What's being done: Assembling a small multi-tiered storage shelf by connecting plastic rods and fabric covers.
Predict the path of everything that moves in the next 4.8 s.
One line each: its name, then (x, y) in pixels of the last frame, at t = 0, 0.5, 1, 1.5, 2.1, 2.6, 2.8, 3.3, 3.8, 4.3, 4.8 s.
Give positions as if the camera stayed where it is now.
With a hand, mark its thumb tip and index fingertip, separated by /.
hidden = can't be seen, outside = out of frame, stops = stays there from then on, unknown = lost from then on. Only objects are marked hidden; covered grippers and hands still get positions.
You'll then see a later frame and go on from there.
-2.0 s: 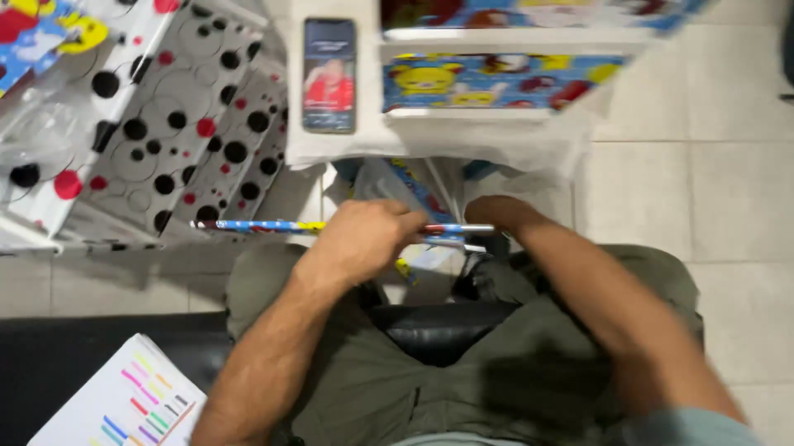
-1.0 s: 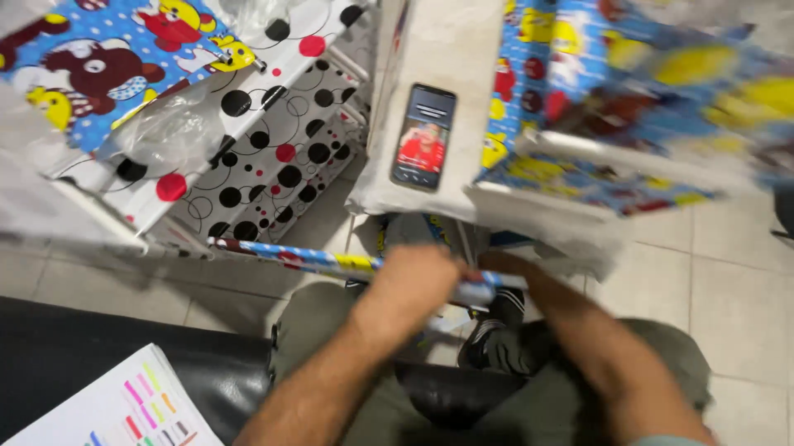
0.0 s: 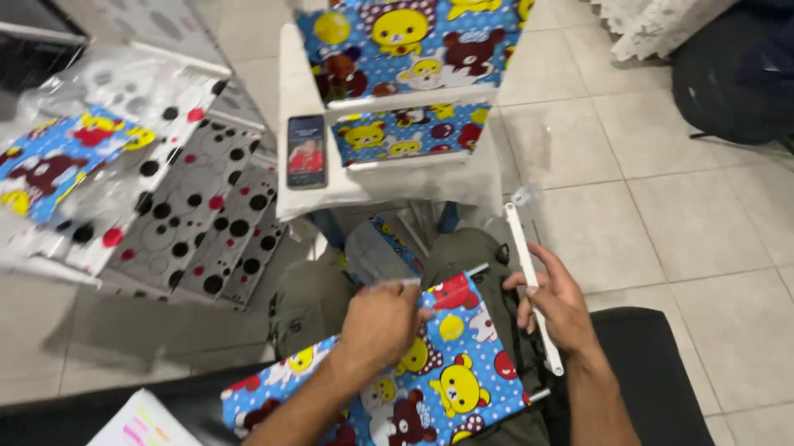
blue cartoon fabric panel with rods: (378, 378) (350, 330) (350, 320) (358, 319) (351, 326) (364, 326) (353, 327) (340, 320) (337, 318) (343, 315) (366, 309)
white plastic connector bar: (532, 287) (515, 295) (499, 292) (499, 285) (493, 287) (502, 298) (498, 292) (493, 282) (486, 273) (484, 273) (524, 277)
left hand: (434, 310)/(413, 299) (410, 254)/(406, 252) (402, 245)/(401, 249) (404, 239)/(396, 243) (289, 159)/(301, 147) (414, 363)/(407, 321) (492, 365)/(493, 332) (493, 366)/(486, 356) (499, 353)/(500, 340) (495, 355)/(494, 355) (446, 372)/(454, 371)
right hand: (527, 283)/(530, 245) (510, 255)/(506, 220) (490, 245)/(485, 213) (478, 241)/(479, 205) (487, 268)/(498, 232) (504, 336)/(515, 322) (502, 326)/(508, 308) (506, 317)/(501, 306) (506, 305)/(496, 288) (504, 312)/(495, 289) (524, 342)/(526, 310)

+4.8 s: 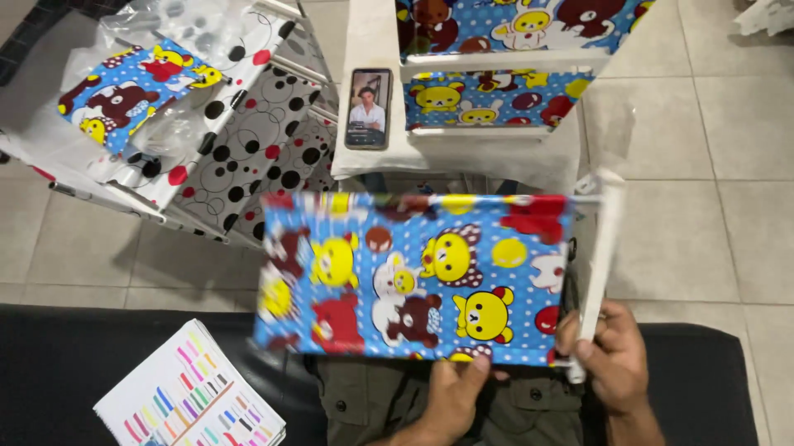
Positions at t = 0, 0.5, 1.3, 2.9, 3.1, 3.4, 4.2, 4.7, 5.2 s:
blue cartoon fabric panel with rods: (413, 279) (617, 112) (618, 110) (396, 326) (385, 309) (364, 298) (418, 304) (439, 293) (434, 293)
white plastic connector bar: (595, 275) (540, 251) (538, 224) (249, 330) (250, 328) (251, 324) (256, 312) (280, 292) (294, 275)
white plastic connector bar: hidden hidden hidden (428, 255) (428, 255) (428, 255) (489, 196) (586, 240) (581, 284)
left hand: (489, 357)/(495, 357) (460, 231)/(460, 207) (460, 202)/(453, 198) (302, 285)/(272, 296) (291, 291)/(269, 298) (268, 308)/(254, 299) (324, 259)/(321, 262) (426, 254)/(421, 229) (530, 229)/(514, 227)
right hand: (583, 344)/(590, 310) (692, 244)/(744, 200) (637, 215)/(633, 202) (483, 203)/(477, 206) (452, 240)/(462, 239) (439, 259)/(430, 254) (536, 194)/(495, 176) (614, 233)/(601, 212) (601, 258)/(603, 223)

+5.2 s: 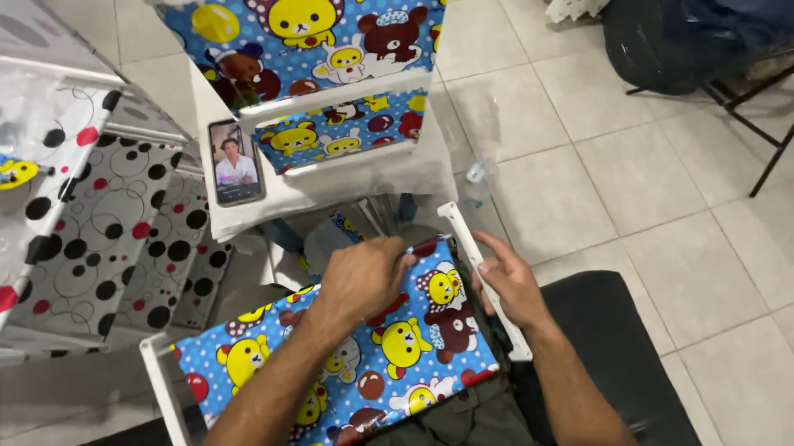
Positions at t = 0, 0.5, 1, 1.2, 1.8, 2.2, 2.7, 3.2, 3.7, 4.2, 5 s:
blue cartoon fabric panel with rods: (337, 353) (345, 352) (343, 347) (343, 348) (326, 340) (351, 336) (359, 335) (360, 332) (356, 331) (350, 338) (335, 351)
white plastic connector bar: (166, 396) (169, 392) (169, 386) (168, 386) (170, 396) (181, 376) (191, 398) (199, 395) (199, 396) (192, 401) (164, 391)
white plastic connector bar: (486, 282) (489, 304) (487, 305) (484, 304) (472, 293) (489, 290) (498, 281) (502, 278) (504, 274) (505, 280) (493, 293)
left hand: (411, 261)/(398, 261) (415, 254)/(406, 260) (412, 251)/(408, 257) (413, 248)/(405, 255) (479, 369)/(480, 339) (190, 399)/(144, 386) outside/(186, 422) outside/(196, 423) outside/(201, 423) outside/(194, 426) outside/(199, 418)
right hand: (483, 266)/(478, 231) (478, 289)/(475, 244) (474, 288)/(470, 242) (470, 286)/(468, 241) (482, 330)/(476, 313) (496, 302)/(490, 279) (330, 273)/(316, 255) (311, 279)/(298, 274) (304, 279)/(293, 277) (298, 283)/(288, 284) (531, 231)/(537, 218)

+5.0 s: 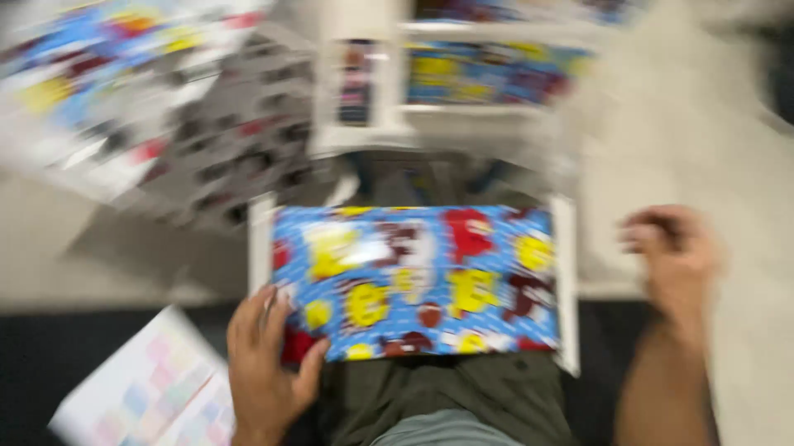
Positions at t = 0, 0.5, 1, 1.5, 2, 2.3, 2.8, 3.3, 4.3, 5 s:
blue cartoon fabric panel with rods: (413, 282) (389, 281) (400, 273) (417, 261) (415, 267) (410, 265) (400, 271) (399, 261) (401, 261) (405, 265)
white plastic connector bar: (261, 266) (261, 283) (274, 288) (292, 263) (290, 269) (284, 261) (272, 271) (261, 267) (268, 274) (267, 271)
white plastic connector bar: (566, 282) (555, 286) (562, 271) (580, 270) (577, 274) (573, 275) (565, 270) (558, 262) stops
left hand: (323, 342)/(285, 299) (530, 366)/(546, 341) (565, 347)/(568, 344) (573, 349)/(574, 346) (575, 344)/(568, 351) (560, 350)/(552, 363) (562, 351)/(566, 336) (527, 205)/(520, 201) (526, 185)/(525, 189) (515, 194)/(524, 195)
right hand: (639, 229)/(652, 217) (551, 340)/(549, 327) (573, 315)/(561, 312) (590, 310)/(574, 313) (587, 308)/(579, 323) (578, 312)/(577, 325) (568, 306)/(563, 313) (563, 205)/(570, 183) (560, 195)/(559, 167) (555, 198)/(552, 172)

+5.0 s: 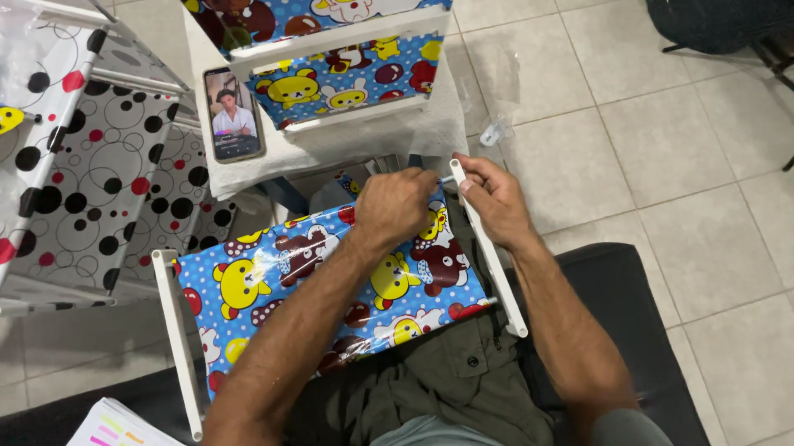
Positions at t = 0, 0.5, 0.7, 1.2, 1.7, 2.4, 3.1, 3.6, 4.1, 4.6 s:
blue cartoon fabric panel with rods: (333, 291) (310, 298) (307, 297) (315, 294) (315, 295) (306, 294) (352, 295) (352, 259) (358, 252) (355, 263)
white plastic connector bar: (177, 344) (159, 351) (154, 353) (163, 362) (167, 362) (154, 355) (164, 358) (142, 318) (146, 294) (139, 318)
white plastic connector bar: (489, 247) (468, 259) (472, 257) (475, 245) (476, 246) (464, 238) (506, 242) (524, 208) (536, 208) (531, 224)
left hand: (421, 193)/(432, 190) (461, 338)/(465, 311) (462, 335)/(467, 325) (478, 335)/(486, 323) (478, 339)/(485, 332) (481, 327)/(499, 307) (180, 387)/(220, 380) (174, 351)/(215, 358) (164, 330)/(203, 342) (115, 271)/(60, 198)
right hand: (466, 183)/(457, 158) (481, 321)/(483, 306) (483, 312)/(487, 308) (497, 290)/(491, 287) (498, 295)/(496, 294) (482, 289)/(482, 291) (519, 274)/(507, 267) (529, 232)/(513, 201) (523, 246)/(513, 212) (545, 157)/(557, 94)

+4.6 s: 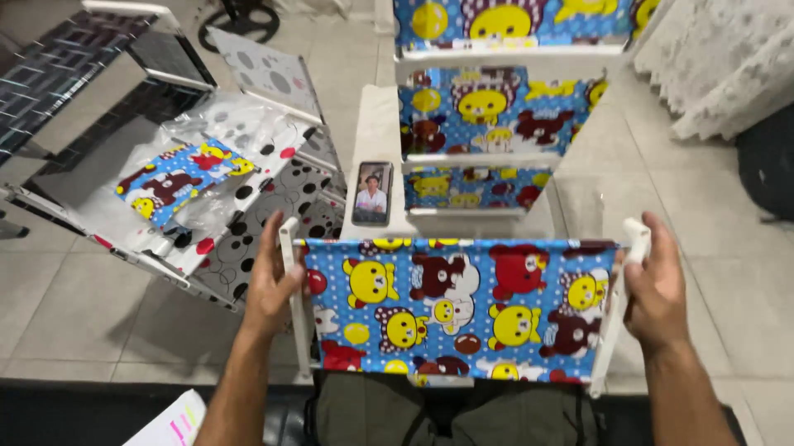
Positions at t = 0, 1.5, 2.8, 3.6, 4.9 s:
blue cartoon fabric panel with rods: (457, 310) (448, 330) outside outside outside
white plastic connector bar: (298, 304) (305, 325) outside outside outside
white plastic connector bar: (618, 310) (593, 331) hidden hidden outside
left hand: (299, 265)/(280, 212) (304, 340)/(312, 332) outside outside outside
right hand: (632, 264)/(645, 219) (591, 351)/(597, 311) outside outside outside

